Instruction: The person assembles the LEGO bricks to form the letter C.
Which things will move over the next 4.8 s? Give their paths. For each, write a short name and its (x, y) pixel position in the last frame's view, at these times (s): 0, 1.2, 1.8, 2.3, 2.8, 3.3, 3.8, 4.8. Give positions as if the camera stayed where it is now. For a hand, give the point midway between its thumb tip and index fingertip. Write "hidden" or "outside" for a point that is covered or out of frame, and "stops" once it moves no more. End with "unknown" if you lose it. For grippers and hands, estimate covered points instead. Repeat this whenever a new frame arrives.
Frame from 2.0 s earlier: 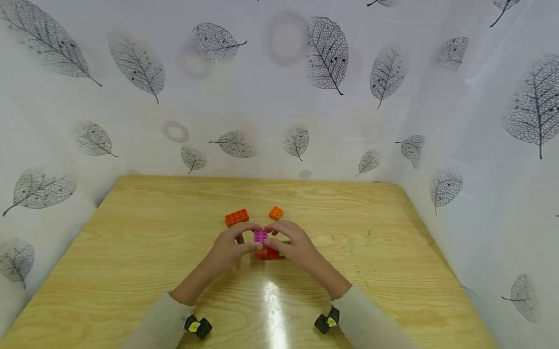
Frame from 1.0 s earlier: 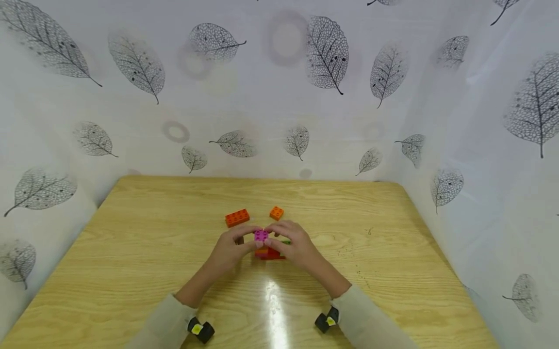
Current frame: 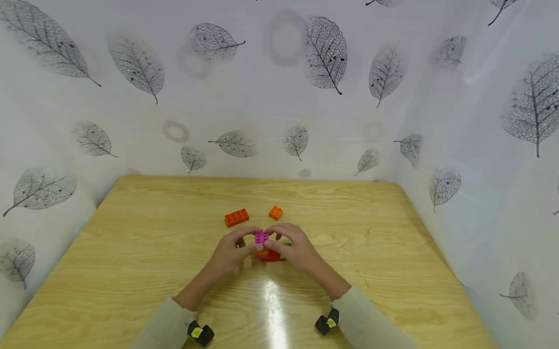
long orange LEGO brick: (236, 217) (236, 217) (236, 217) (235, 218) (235, 218) (240, 214) (252, 211) (276, 227)
right hand: (263, 240) (259, 218) (244, 214) (240, 214) (240, 215) (245, 212) (258, 209) (281, 228)

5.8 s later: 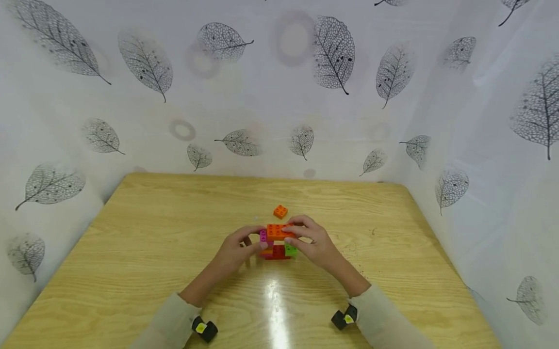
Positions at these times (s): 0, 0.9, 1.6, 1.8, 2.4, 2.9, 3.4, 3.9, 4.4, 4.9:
small orange LEGO brick: (280, 211) (280, 211) (280, 211) (280, 211) (280, 211) (280, 211) (280, 211) (280, 211) (286, 212) (295, 220)
right hand: (284, 237) (283, 239) (283, 240) (283, 240) (284, 240) (290, 215) (283, 210) (281, 213) (285, 213) (295, 219)

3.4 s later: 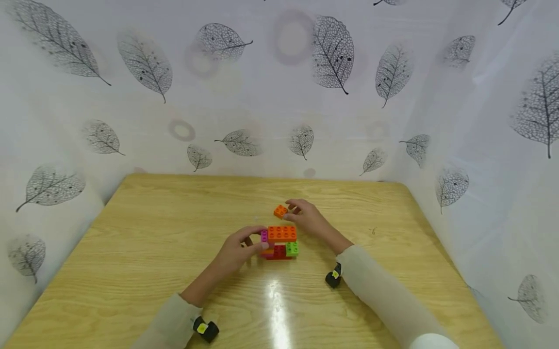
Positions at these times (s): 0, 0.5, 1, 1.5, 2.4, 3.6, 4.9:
small orange LEGO brick: (280, 211) (280, 211) (286, 212) (295, 220) (301, 234) (298, 238) (298, 238)
right hand: (283, 210) (281, 213) (285, 213) (295, 219) (301, 234) (297, 239) (297, 236)

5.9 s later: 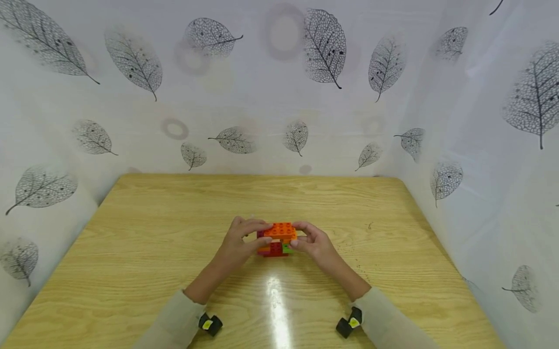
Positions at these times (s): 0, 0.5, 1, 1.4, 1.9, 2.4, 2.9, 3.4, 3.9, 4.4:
long orange LEGO brick: (279, 230) (279, 230) (279, 230) (279, 230) (279, 230) (279, 230) (279, 230) (278, 230) (278, 214) (275, 207)
small orange LEGO brick: (292, 236) (292, 236) (292, 235) (293, 235) (293, 235) (292, 236) (292, 236) (293, 236) (291, 224) (287, 215)
left hand: (271, 235) (271, 235) (271, 236) (270, 237) (270, 237) (270, 234) (257, 236) (259, 239) (262, 221) (260, 214)
right hand: (290, 235) (291, 233) (291, 233) (292, 232) (292, 233) (295, 236) (295, 239) (295, 240) (293, 223) (287, 216)

